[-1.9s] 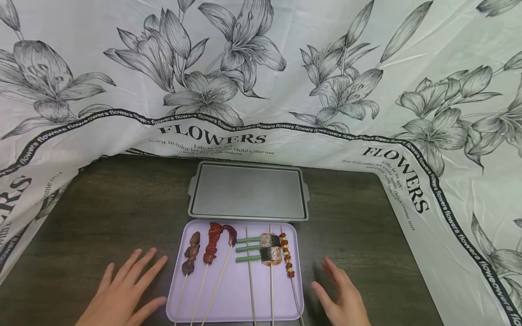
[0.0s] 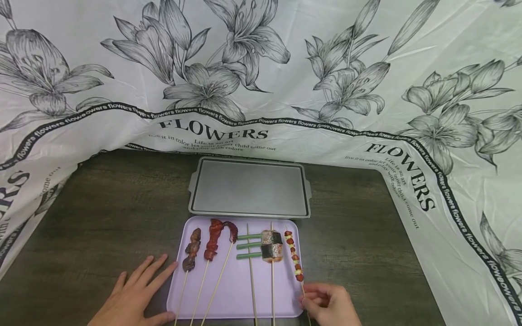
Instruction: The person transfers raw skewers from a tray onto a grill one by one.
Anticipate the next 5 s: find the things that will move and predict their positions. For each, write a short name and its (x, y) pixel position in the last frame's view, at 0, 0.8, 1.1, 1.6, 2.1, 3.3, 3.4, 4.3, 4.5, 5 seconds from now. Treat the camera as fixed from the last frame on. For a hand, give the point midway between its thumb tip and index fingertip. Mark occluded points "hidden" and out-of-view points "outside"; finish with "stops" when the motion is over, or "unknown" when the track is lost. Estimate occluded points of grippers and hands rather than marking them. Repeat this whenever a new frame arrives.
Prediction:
red and yellow chunk skewer: (295, 261) (305, 208) (302, 201) (301, 198) stops
right hand: (299, 296) (305, 235) (303, 226) (301, 223) (301, 223) (309, 256) (306, 262) (275, 285) (272, 286) (268, 296)

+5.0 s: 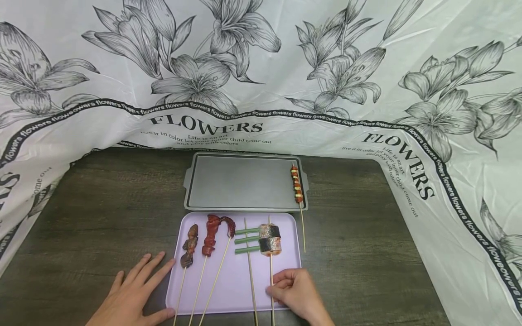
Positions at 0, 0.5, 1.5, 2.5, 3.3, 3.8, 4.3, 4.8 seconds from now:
seaweed-wrapped salmon skewer: (270, 244) (271, 244) (275, 248) (284, 201) (284, 188) stops
right hand: (267, 290) (270, 288) (278, 299) (284, 239) (283, 221) (284, 218) (287, 221) (296, 234)

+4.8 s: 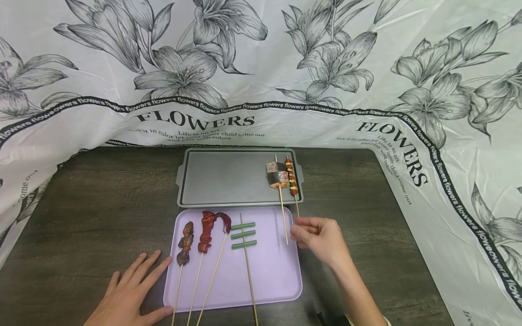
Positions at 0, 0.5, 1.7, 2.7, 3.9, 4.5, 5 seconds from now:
green bean skewer: (244, 244) (244, 244) (245, 244) (253, 229) (255, 181) stops
right hand: (291, 228) (268, 278) (248, 287) (257, 276) (255, 213) (260, 213) (254, 242)

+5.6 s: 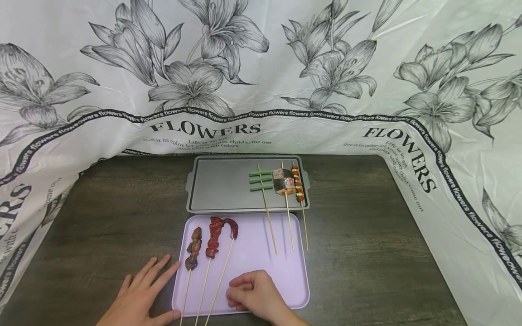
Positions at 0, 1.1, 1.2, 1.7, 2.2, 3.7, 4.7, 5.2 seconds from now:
curved octopus tentacle skewer: (233, 236) (234, 235) (234, 234) (234, 234) (238, 234) (239, 184) (240, 175) (241, 175)
right hand: (224, 292) (212, 292) (211, 292) (215, 293) (231, 292) (237, 242) (236, 218) (238, 218)

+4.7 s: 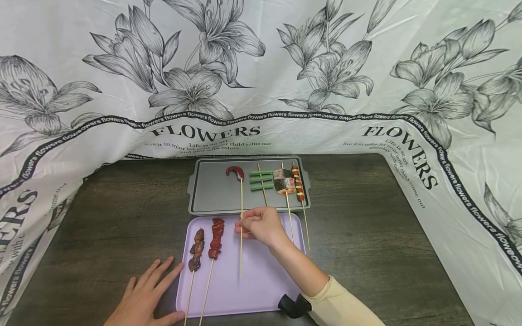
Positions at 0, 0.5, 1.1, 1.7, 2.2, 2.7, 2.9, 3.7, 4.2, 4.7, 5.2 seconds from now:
red meat skewer: (215, 245) (215, 245) (215, 245) (215, 245) (216, 244) (216, 244) (216, 243) (209, 255) (213, 220) (222, 191) (220, 185)
right hand: (237, 220) (239, 219) (247, 262) (225, 291) (201, 297) (203, 300) (206, 299) (206, 319) (210, 279) (215, 236) (214, 224)

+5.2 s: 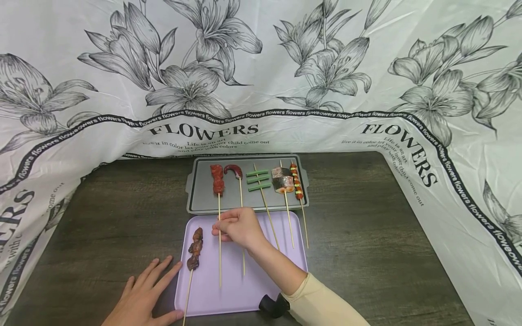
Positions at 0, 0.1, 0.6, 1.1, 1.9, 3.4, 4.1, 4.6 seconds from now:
dark brown meat skewer: (195, 254) (195, 254) (195, 254) (195, 254) (195, 254) (195, 254) (197, 260) (193, 278)
right hand: (212, 223) (213, 223) (215, 224) (216, 225) (201, 320) (186, 293) (186, 301) (189, 325)

